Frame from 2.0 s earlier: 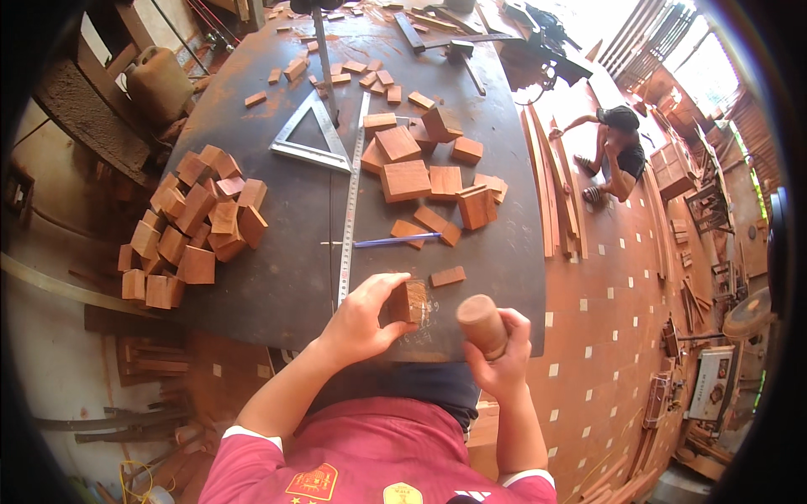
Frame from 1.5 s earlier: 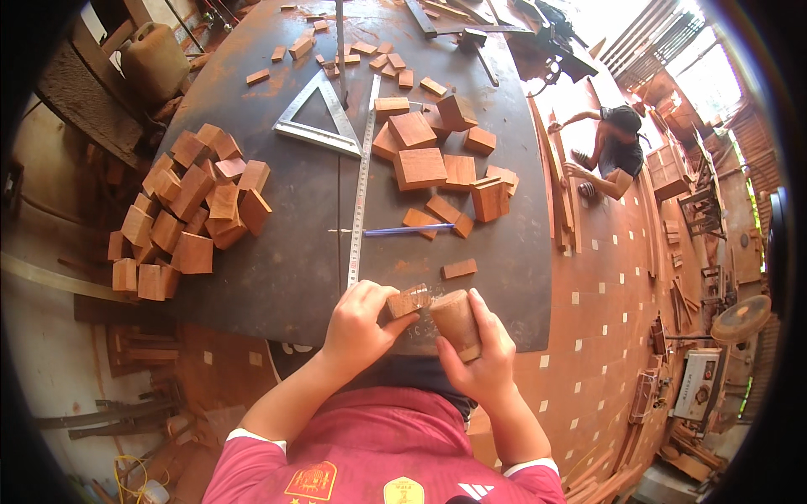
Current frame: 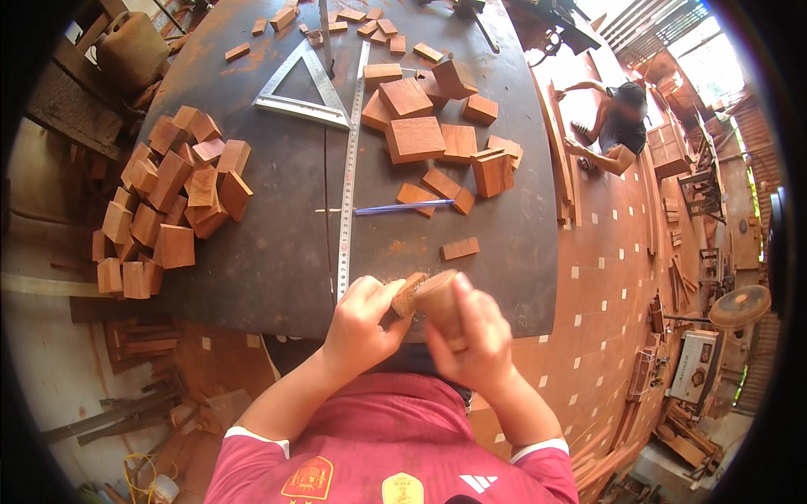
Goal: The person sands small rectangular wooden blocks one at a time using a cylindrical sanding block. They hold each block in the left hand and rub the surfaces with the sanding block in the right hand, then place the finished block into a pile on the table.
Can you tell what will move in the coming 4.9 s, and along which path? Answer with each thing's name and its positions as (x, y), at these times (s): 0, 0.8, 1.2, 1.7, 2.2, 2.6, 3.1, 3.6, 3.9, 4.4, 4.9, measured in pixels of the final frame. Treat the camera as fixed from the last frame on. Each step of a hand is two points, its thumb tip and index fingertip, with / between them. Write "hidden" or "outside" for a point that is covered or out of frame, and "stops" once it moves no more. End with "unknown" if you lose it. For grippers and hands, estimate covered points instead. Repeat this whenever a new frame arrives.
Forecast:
cylindrical sanding block: (443, 306) (419, 326) (428, 302) (425, 302) (422, 303) (441, 293) (439, 296) (440, 293) (433, 300) (441, 299) (443, 297)
right hand: (431, 326)/(454, 275) (419, 333)/(436, 282) (421, 325)/(443, 272) (419, 325)/(442, 269) (419, 326)/(436, 272) (421, 322)/(442, 268) (419, 326)/(442, 271) (421, 322)/(444, 269) (419, 323)/(445, 270) (424, 320)/(454, 265) (423, 320)/(454, 266)

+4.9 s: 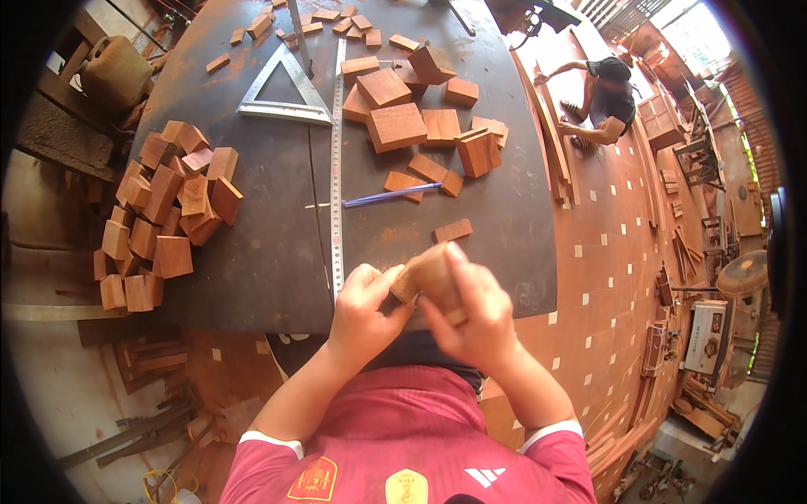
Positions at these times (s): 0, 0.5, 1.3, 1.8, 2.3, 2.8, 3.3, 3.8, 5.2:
rectangular wooden block: (402, 287) (404, 286) (398, 289) (396, 292) (423, 284) (420, 271) (403, 264) (418, 266) (411, 283)
cylindrical sanding block: (439, 281) (437, 270) (427, 277) (426, 277) (486, 280) (505, 294) (496, 299) (505, 304) (453, 284)
left hand: (405, 300)/(405, 266) (409, 299)/(405, 266) (408, 301)/(410, 264) (409, 297)/(409, 267) (420, 308)/(415, 273) (416, 299)/(413, 248) (409, 295)/(390, 230) (420, 291)/(409, 225) (403, 301)/(402, 280)
right hand: (421, 307)/(446, 248) (416, 304)/(437, 245) (417, 308)/(433, 246) (418, 296)/(442, 234) (461, 300)/(500, 244) (481, 308)/(521, 263) (473, 313)/(512, 267) (479, 317)/(522, 274) (433, 310)/(462, 262)

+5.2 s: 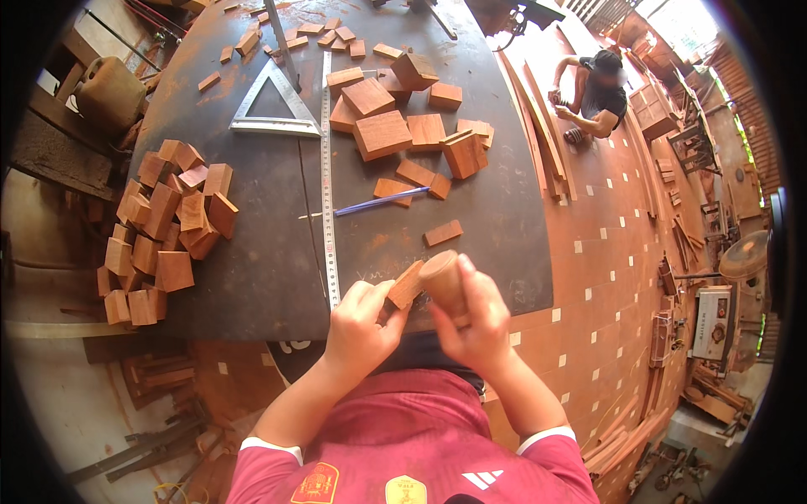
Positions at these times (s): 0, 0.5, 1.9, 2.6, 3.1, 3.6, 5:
cylindrical sanding block: (445, 285) (452, 287) (428, 303) (458, 286) (447, 294) (442, 304) (452, 296)
right hand: (427, 311)/(451, 263) (429, 316)/(455, 266) (424, 323)/(443, 279) (435, 314)/(463, 270) (434, 322)/(453, 283) (434, 327)/(452, 285) (438, 320)/(458, 274)

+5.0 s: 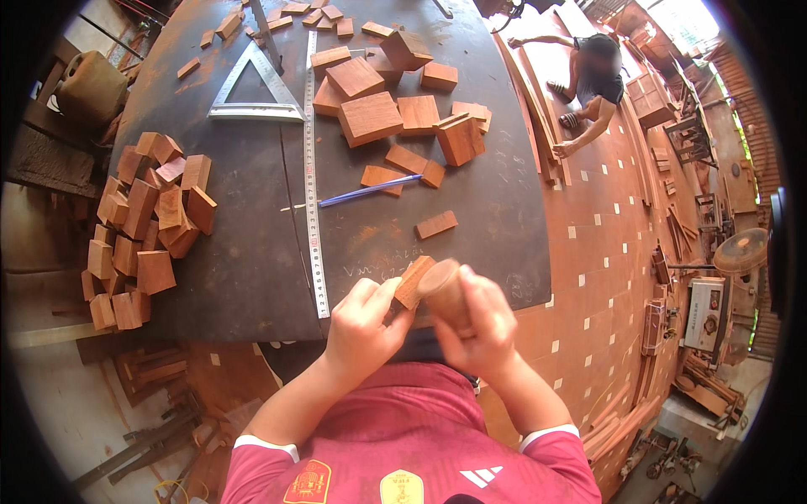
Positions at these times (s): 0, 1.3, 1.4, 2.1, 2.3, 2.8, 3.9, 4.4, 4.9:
rectangular wooden block: (412, 282) (402, 281) (403, 282) (401, 276) (399, 273) (402, 271) (400, 274) (409, 272) (401, 261)
cylindrical sanding block: (446, 294) (455, 268) (456, 266) (449, 268) (439, 277) (427, 289) (435, 275) (424, 300) (492, 271)
left hand: (404, 304)/(402, 278) (405, 302)/(397, 278) (406, 303)/(397, 278) (405, 296)/(396, 273) (404, 297)/(396, 273) (405, 292)/(397, 271) (410, 297)/(400, 274) (411, 298)/(401, 278) (399, 290)/(379, 241)
right hand: (431, 317)/(453, 271) (438, 304)/(459, 255) (446, 290)/(472, 240) (440, 287)/(464, 241) (434, 299)/(452, 255) (426, 309)/(439, 262) (434, 302)/(446, 251) (425, 322)/(432, 270) (469, 288)/(509, 243)

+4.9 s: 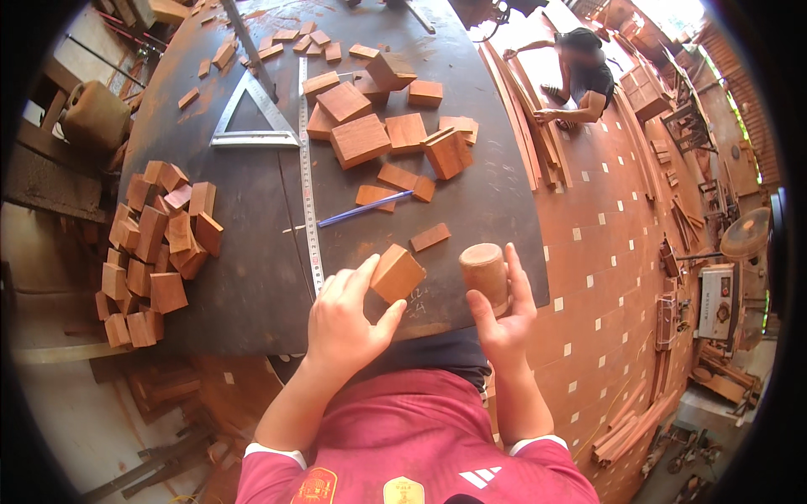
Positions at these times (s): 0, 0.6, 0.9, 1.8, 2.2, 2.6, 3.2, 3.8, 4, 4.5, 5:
rectangular wooden block: (397, 273) (399, 264) (401, 276) (407, 275) (407, 273) (408, 275) (417, 276) (400, 270) (412, 277) (417, 273) (418, 272)
cylindrical sanding block: (485, 277) (483, 287) (445, 277) (438, 263) (440, 268) (439, 272) (455, 307) (432, 269) (450, 309) (453, 297) (450, 286)
left hand: (397, 301)/(374, 256) (395, 288)/(378, 264) (411, 306)/(390, 235) (419, 299)/(411, 247) (412, 294)/(411, 248) (414, 292)/(412, 246) (418, 294)/(413, 250) (408, 287)/(402, 246) (416, 294)/(411, 252) (423, 293)/(416, 249) (421, 291)/(417, 247)
right hand: (464, 295)/(501, 248) (461, 302)/(498, 258) (433, 298)/(457, 247) (433, 293)/(442, 230) (422, 290)/(456, 225) (424, 288)/(463, 230) (431, 315)/(475, 266) (419, 285)/(456, 233) (432, 322)/(469, 275) (434, 311)/(468, 263) (434, 296)/(468, 247)

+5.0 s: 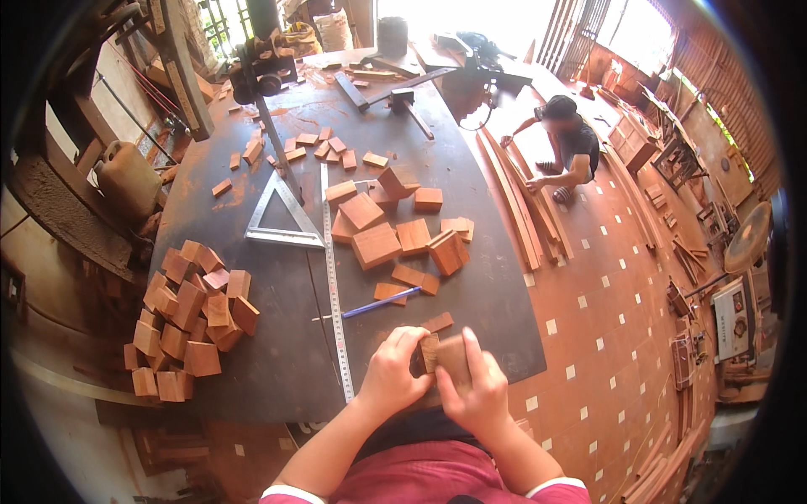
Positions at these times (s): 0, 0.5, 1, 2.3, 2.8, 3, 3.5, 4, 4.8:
rectangular wooden block: (427, 353) (424, 353) (433, 353) (436, 356) (442, 350) stops
cylindrical sanding block: (454, 362) (449, 352) (461, 365) (454, 355) (459, 358) (466, 360) (460, 349) (478, 373) (476, 371)
left hand: (431, 368)/(425, 332) (429, 364)/(426, 330) (434, 369)/(428, 332) (442, 364)/(436, 331) (442, 366)/(437, 331) stops
right hand: (441, 372)/(467, 329) (436, 362)/(461, 316) (445, 376)/(473, 331) (445, 368)/(463, 321) (447, 373)/(470, 326) (454, 369)/(476, 324) (450, 361)/(472, 315) (463, 378)/(487, 332) (459, 378)/(487, 334)

